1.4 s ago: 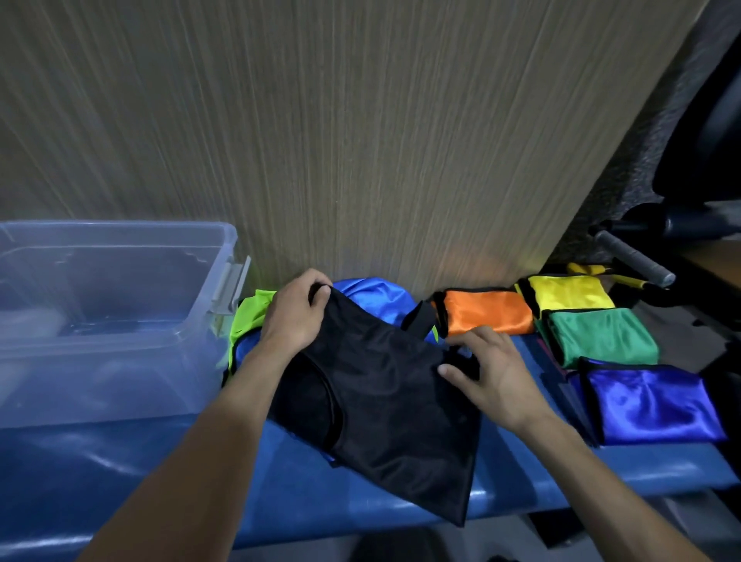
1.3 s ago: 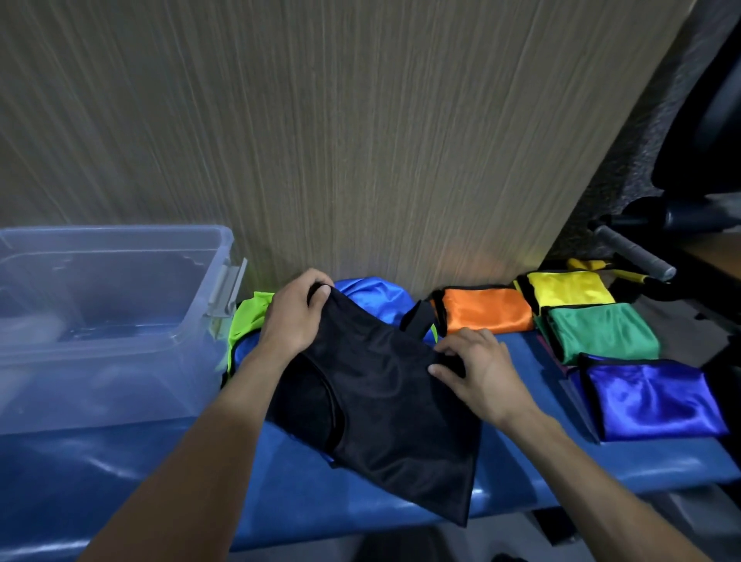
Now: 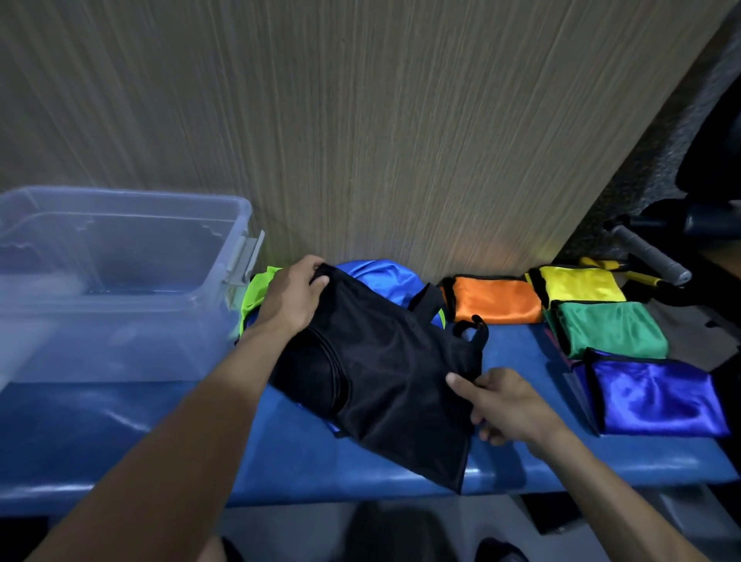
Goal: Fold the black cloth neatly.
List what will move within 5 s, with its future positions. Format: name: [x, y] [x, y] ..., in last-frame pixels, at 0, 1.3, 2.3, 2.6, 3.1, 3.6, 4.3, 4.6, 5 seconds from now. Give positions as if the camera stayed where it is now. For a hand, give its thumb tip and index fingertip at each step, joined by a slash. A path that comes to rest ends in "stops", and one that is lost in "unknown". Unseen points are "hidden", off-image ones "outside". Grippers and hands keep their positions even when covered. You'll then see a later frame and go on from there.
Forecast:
black cloth with straps: [384, 373] [445, 380] [427, 413] [420, 371] [406, 393] [412, 387] [412, 394] [437, 392] [486, 399]
left hand: [322, 277]/[321, 263] [452, 469]/[462, 404] [421, 338]/[443, 341] [386, 347]/[391, 353] [377, 344]/[370, 326] [429, 481]/[409, 455] [381, 469]/[392, 426] [375, 408]/[385, 396] [436, 287]/[440, 294]
right hand: [450, 374]/[474, 409] [515, 371]/[540, 395] [446, 354]/[452, 316] [364, 384]/[375, 338] [400, 515]/[392, 424] [415, 504]/[400, 430] [470, 452]/[449, 430] [488, 391]/[484, 405] [541, 302]/[515, 303]

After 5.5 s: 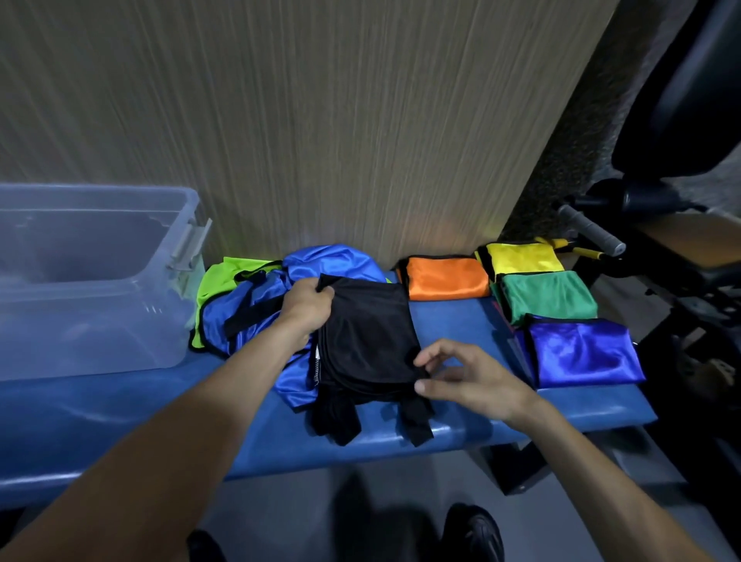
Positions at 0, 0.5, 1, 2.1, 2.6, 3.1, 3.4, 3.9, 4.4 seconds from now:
black cloth with straps: [368, 344] [365, 343] [382, 323] [376, 348] [381, 350] [376, 345] stops
left hand: [330, 285]/[334, 294] [327, 287]/[332, 295] [392, 366]/[384, 364] [421, 427]/[414, 412] [389, 424]/[406, 393] [378, 394]/[401, 384] [340, 438]/[316, 406] [348, 453]/[335, 436] [340, 450]/[356, 433]
right hand: [418, 390]/[420, 371] [437, 401]/[424, 391] [418, 421]/[408, 398] [419, 437]/[419, 414] [420, 436]/[417, 435] [408, 385]/[418, 363] [409, 380]/[402, 376] [375, 417]/[350, 371] [370, 427]/[339, 373]

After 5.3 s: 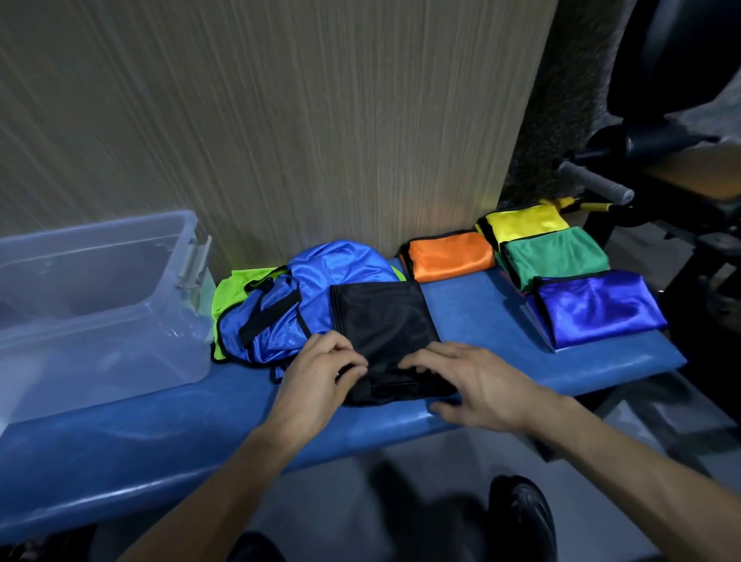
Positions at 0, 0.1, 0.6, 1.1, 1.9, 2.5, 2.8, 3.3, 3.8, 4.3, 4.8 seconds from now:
black cloth with straps: [386, 338] [385, 338] [388, 333] [415, 384] [390, 357] [395, 352] [391, 348] [416, 330] [404, 288] [434, 212] [434, 247]
left hand: [364, 369]/[366, 365] [364, 367]/[367, 364] [357, 371]/[353, 363] [366, 373]/[330, 403] [365, 341]/[355, 331] [357, 333]/[352, 332] [334, 364]/[342, 347] [402, 364]/[399, 320] [400, 348]/[397, 304] [379, 315]/[377, 281] [380, 319]/[375, 301]
right hand: [434, 410]/[402, 366] [437, 406]/[409, 364] [434, 379]/[413, 350] [439, 350]/[428, 346] [422, 323]/[423, 330] [416, 310]/[439, 325] [414, 305]/[433, 322] [408, 308]/[425, 319] [418, 283]/[433, 291] [466, 183]/[479, 192] [458, 220]/[461, 222]

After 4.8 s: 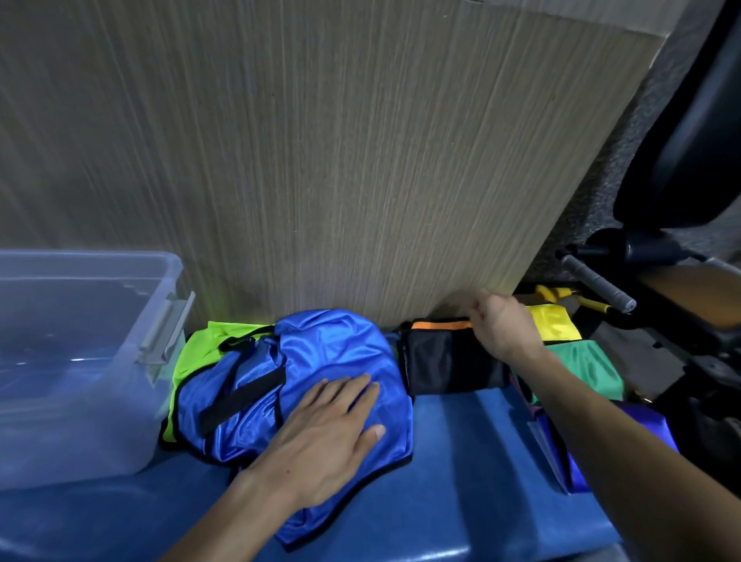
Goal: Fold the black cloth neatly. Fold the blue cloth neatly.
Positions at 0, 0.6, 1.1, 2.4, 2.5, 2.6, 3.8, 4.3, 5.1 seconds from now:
black cloth with straps: [455, 357] [456, 364] [458, 328] [493, 437] stops
blue satin cloth with black trim: [303, 382] [303, 382] [303, 382] [341, 440] [360, 433] [367, 427] [392, 467] [400, 497] [410, 528]
left hand: [377, 428]/[370, 395] [390, 428]/[385, 394] [392, 413]/[389, 392] [358, 423]/[366, 416] [312, 397]/[328, 389] [257, 400]/[265, 384] [285, 440]/[282, 444] [360, 538]/[371, 529] [366, 475]/[382, 475]
right hand: [471, 311]/[473, 313] [440, 357]/[445, 343] [449, 319]/[447, 306] [359, 435]/[350, 410] [393, 415]/[381, 400] [432, 392]/[426, 387] [462, 374]/[445, 373] [441, 454]/[400, 403] [392, 426]/[421, 459]

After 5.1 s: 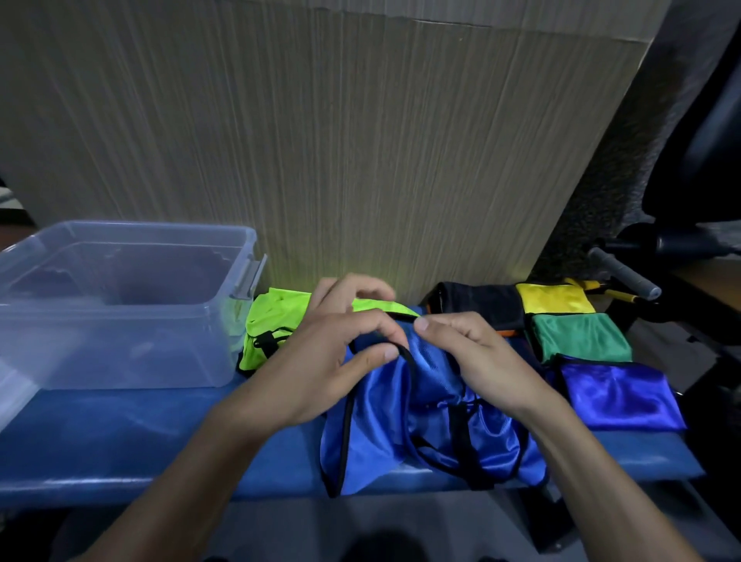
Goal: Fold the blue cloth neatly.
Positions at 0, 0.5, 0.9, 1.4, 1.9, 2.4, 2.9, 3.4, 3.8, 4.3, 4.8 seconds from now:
blue satin cloth with black trim: [426, 411] [424, 413] [427, 407] [426, 411] [456, 359] [480, 361] [370, 424] [363, 414] [327, 410] [336, 411] [341, 434]
left hand: [394, 351]/[405, 351] [402, 346]/[401, 348] [402, 356]/[392, 360] [386, 357]/[382, 362] [395, 371]/[355, 377] [231, 357]/[221, 374] [12, 73]/outside [80, 117]/[90, 113] [91, 111]/[67, 102] [100, 150]/[125, 154] outside
right hand: [413, 316]/[435, 357] [404, 352]/[412, 347] [425, 320]/[449, 344] [409, 354]/[411, 355] [469, 234]/[475, 254] outside outside outside/[658, 176] [674, 225]/[614, 217] [581, 222]/[575, 229] [681, 188]/[643, 224]

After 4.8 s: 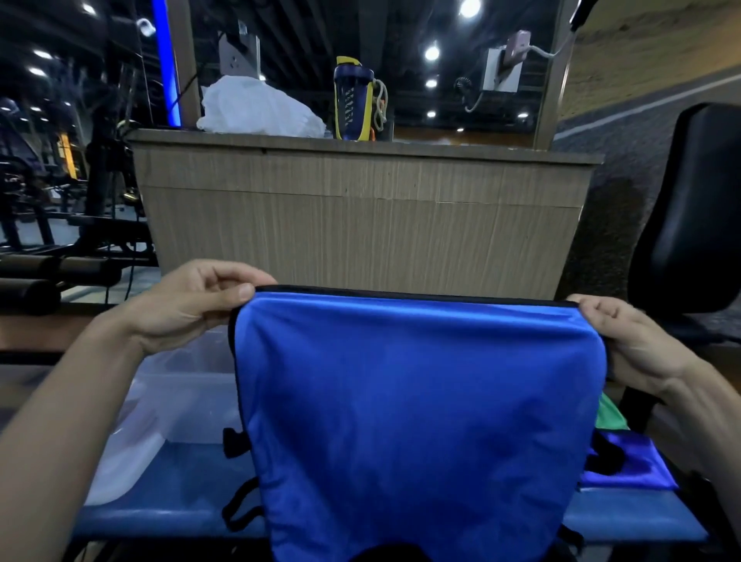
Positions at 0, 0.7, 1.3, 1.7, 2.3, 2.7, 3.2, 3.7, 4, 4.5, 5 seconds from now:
blue satin cloth with black trim: [417, 429] [380, 455] [417, 455] [484, 438] [452, 437] [429, 431] [406, 428] [396, 413] [399, 410] [558, 490] [503, 376]
left hand: [259, 298]/[274, 291] [396, 318]/[391, 313] [370, 297]/[393, 307] [387, 360]/[387, 338] [406, 413]/[396, 382] [359, 298]/[351, 303] [360, 247]/[353, 250] [371, 199]/[367, 219] [381, 179]/[401, 199] [549, 277]/[569, 273] [390, 302]/[407, 310]
right hand: [572, 308]/[557, 325] [404, 310]/[418, 338] [438, 319]/[436, 329] [474, 277]/[454, 302] [468, 279]/[444, 303] [469, 286]/[460, 301] [485, 277]/[478, 288] [481, 288]/[478, 291] [516, 270]/[518, 279] [658, 343]/[662, 353] [435, 274]/[439, 283]

